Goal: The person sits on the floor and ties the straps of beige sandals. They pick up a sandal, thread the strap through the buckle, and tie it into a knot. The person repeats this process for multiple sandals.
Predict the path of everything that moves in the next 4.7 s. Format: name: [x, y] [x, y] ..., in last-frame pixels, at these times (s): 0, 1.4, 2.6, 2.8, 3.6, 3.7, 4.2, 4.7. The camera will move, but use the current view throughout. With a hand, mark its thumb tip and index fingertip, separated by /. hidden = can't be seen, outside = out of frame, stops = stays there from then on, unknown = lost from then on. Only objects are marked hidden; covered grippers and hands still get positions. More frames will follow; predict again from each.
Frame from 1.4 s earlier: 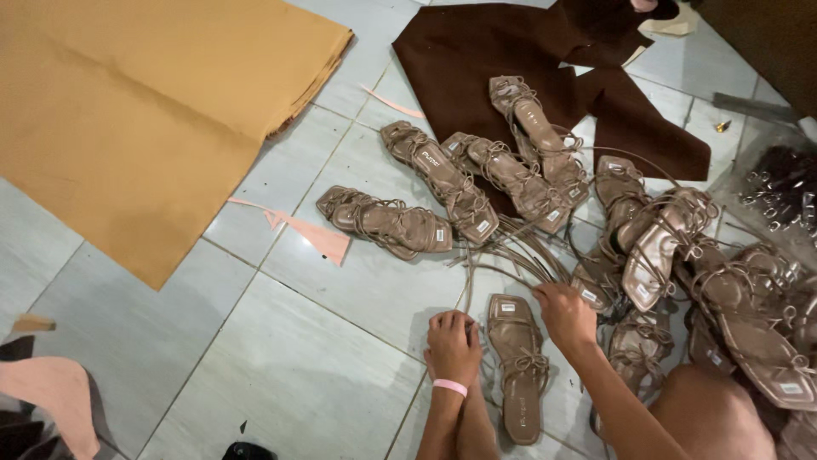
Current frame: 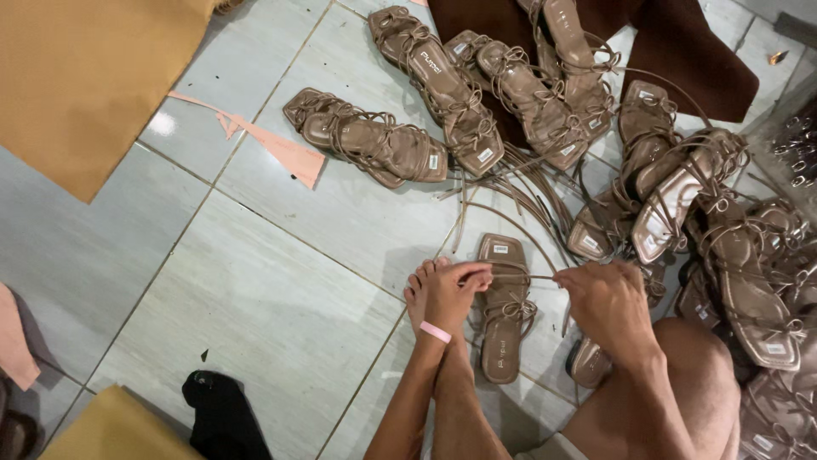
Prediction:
beige strappy sandal: [503, 308] [508, 314] [517, 342] [519, 348] stops
thin beige strap: [526, 276] [518, 225] [517, 248] [518, 254] [518, 258] [520, 262] [526, 263] [518, 266]
left hand: [482, 277]/[481, 267] [501, 281]/[508, 275] [514, 301]/[504, 293] [520, 296]/[513, 290] [517, 304]/[509, 298] [515, 305]/[513, 303] [514, 305]/[503, 300] [513, 307]/[498, 302]
right hand: [572, 283]/[558, 279] [511, 251]/[509, 248] [513, 282]/[510, 274] [515, 283]/[513, 273] [516, 282]/[514, 278] [514, 288]/[512, 284] [516, 289]/[514, 287] [515, 283]/[510, 280]

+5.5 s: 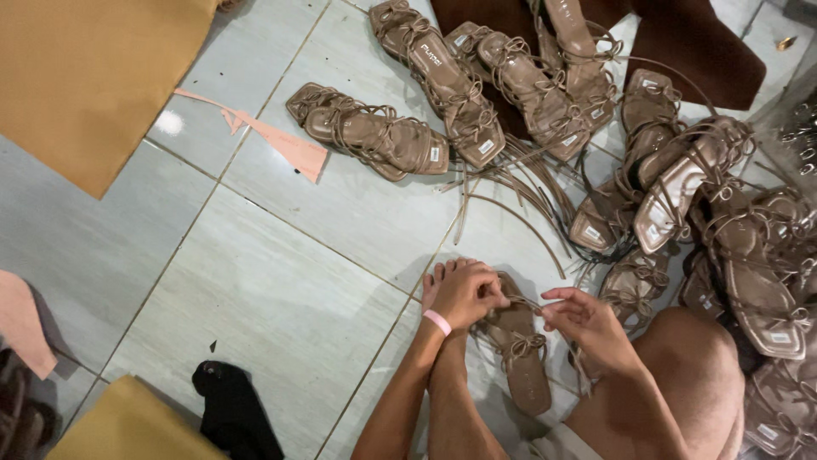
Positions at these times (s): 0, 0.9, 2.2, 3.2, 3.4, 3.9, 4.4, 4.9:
beige strappy sandal: [518, 342] [523, 341] [519, 323] stops
thin beige strap: [526, 303] [531, 308] [509, 310] stops
right hand: [550, 316]/[545, 299] [554, 334]/[549, 318] [500, 339]/[493, 330] [486, 337]/[481, 327] [490, 329]/[485, 323] [498, 322]/[493, 315] [498, 323]/[493, 313] [494, 323]/[486, 313]

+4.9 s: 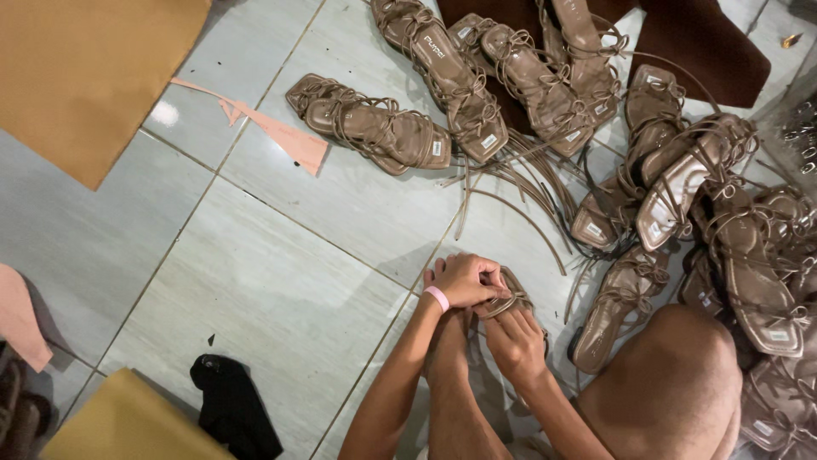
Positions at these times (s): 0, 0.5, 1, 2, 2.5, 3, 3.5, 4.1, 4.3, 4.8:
beige strappy sandal: [513, 314] [512, 316] [513, 339] [524, 333] stops
thin beige strap: [503, 304] [503, 303] [501, 294] [546, 319] [532, 300] [528, 310] [525, 310] [529, 303] stops
left hand: [506, 296]/[493, 293] [505, 292]/[489, 291] [500, 286]/[497, 283] [504, 282]/[498, 277] [507, 283]/[500, 282] [510, 281]/[499, 282] [512, 298]/[518, 280] [499, 291]/[504, 275] [493, 292]/[498, 279] [499, 289]/[499, 283]
right hand: [489, 319]/[481, 308] [493, 316]/[486, 302] [509, 301]/[519, 281] [597, 346]/[591, 344] [536, 302]/[523, 293] [544, 319]/[535, 315] [537, 317]/[526, 322] [551, 307]/[536, 304] [541, 310]/[534, 304] [551, 304]/[539, 303]

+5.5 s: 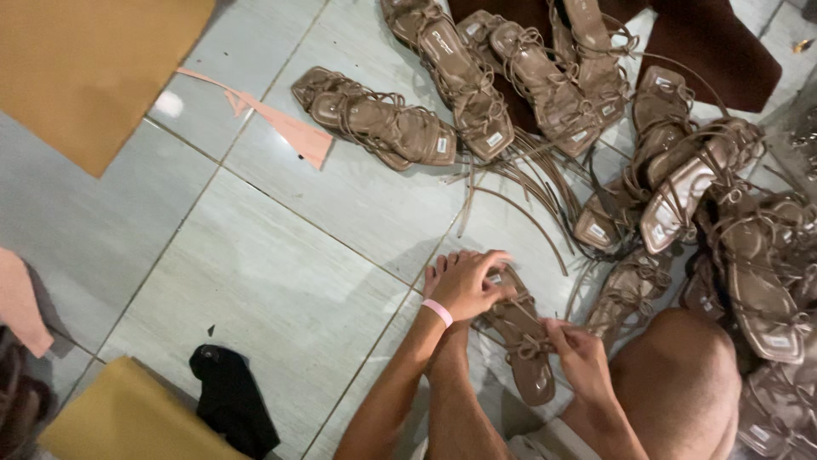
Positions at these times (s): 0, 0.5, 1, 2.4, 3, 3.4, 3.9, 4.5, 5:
thin beige strap: [529, 313] [530, 315] [534, 312] [511, 295] [541, 304] [528, 307] [526, 311] [532, 302] [522, 300]
left hand: [519, 292]/[519, 262] [505, 305]/[507, 289] [506, 295]/[502, 282] [508, 287]/[496, 287] [500, 314]/[508, 283] [501, 305]/[504, 289] [504, 310]/[506, 290] [506, 309]/[495, 292] [504, 306]/[505, 287]
right hand: [551, 324]/[540, 324] [549, 322]/[544, 323] [549, 321]/[544, 312] [505, 301]/[511, 287] [558, 312]/[570, 306] [550, 308]/[547, 298] [542, 315]/[535, 313] [575, 299]/[577, 284] [541, 312]/[537, 298]

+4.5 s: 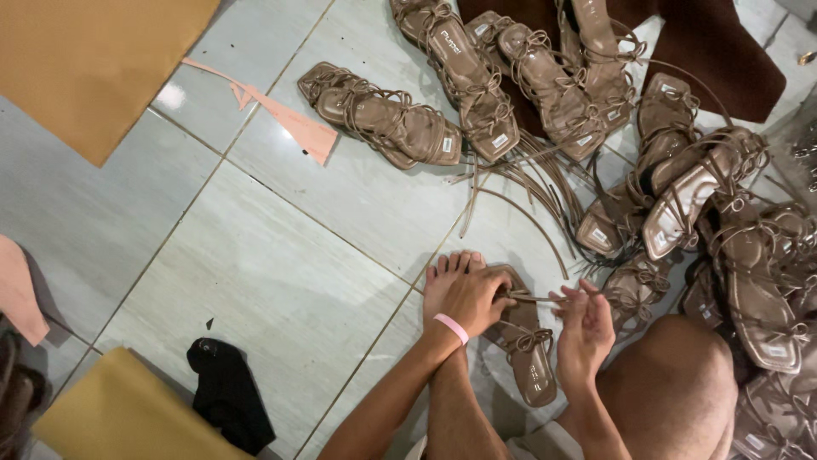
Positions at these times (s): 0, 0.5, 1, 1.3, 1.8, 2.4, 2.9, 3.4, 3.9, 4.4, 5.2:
thin beige strap: [536, 299] [526, 297] [522, 297] [516, 295] [515, 295] [511, 298] stops
left hand: [510, 306]/[500, 289] [509, 302]/[509, 284] [506, 306]/[508, 291] [512, 301]/[510, 278] [505, 307]/[496, 294] [482, 297]/[474, 262] [477, 326]/[485, 322] [491, 315]/[497, 304] [492, 301]/[484, 296] stops
right hand: [578, 296]/[581, 282] [545, 309]/[541, 295] [542, 304]/[530, 291] [538, 306]/[528, 285] [534, 302]/[527, 292] [517, 313]/[522, 282] [506, 307]/[505, 284] [511, 305]/[510, 284] [510, 305]/[511, 286] [510, 303]/[509, 283] [514, 310]/[512, 286]

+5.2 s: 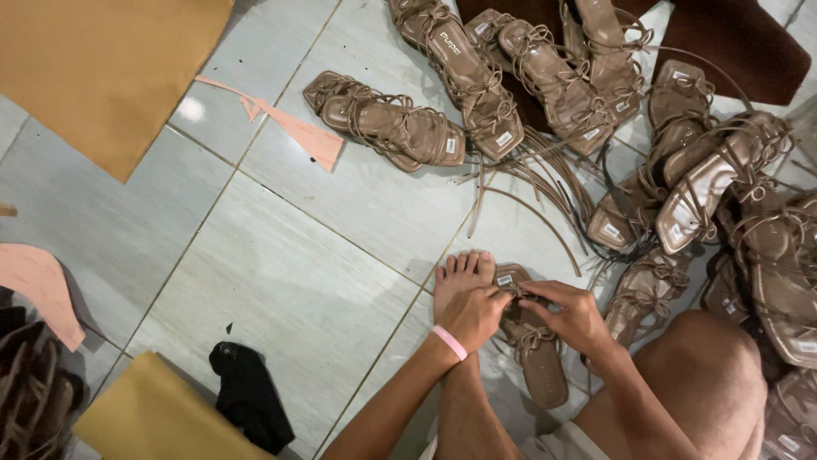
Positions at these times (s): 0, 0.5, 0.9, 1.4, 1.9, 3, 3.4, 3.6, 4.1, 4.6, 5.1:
thin beige strap: [520, 294] [524, 293] [524, 290] [520, 291] [521, 291] [525, 290] [516, 279] stops
left hand: [503, 297]/[499, 293] [507, 294]/[500, 291] [498, 304]/[503, 290] [506, 308]/[512, 278] [506, 315]/[508, 283] [497, 303]/[498, 293] [512, 293]/[509, 272] [498, 297]/[500, 270] [513, 309]/[504, 276] [519, 292]/[510, 275] [520, 298]/[505, 278]
right hand: [525, 305]/[524, 281] [526, 302]/[520, 280] [532, 305]/[533, 281] [525, 305]/[525, 285] [530, 302]/[527, 282] [539, 305]/[529, 281] [529, 284]/[519, 271] [527, 280]/[519, 272] [529, 282]/[520, 271] [537, 277]/[525, 269] [526, 286]/[518, 276]

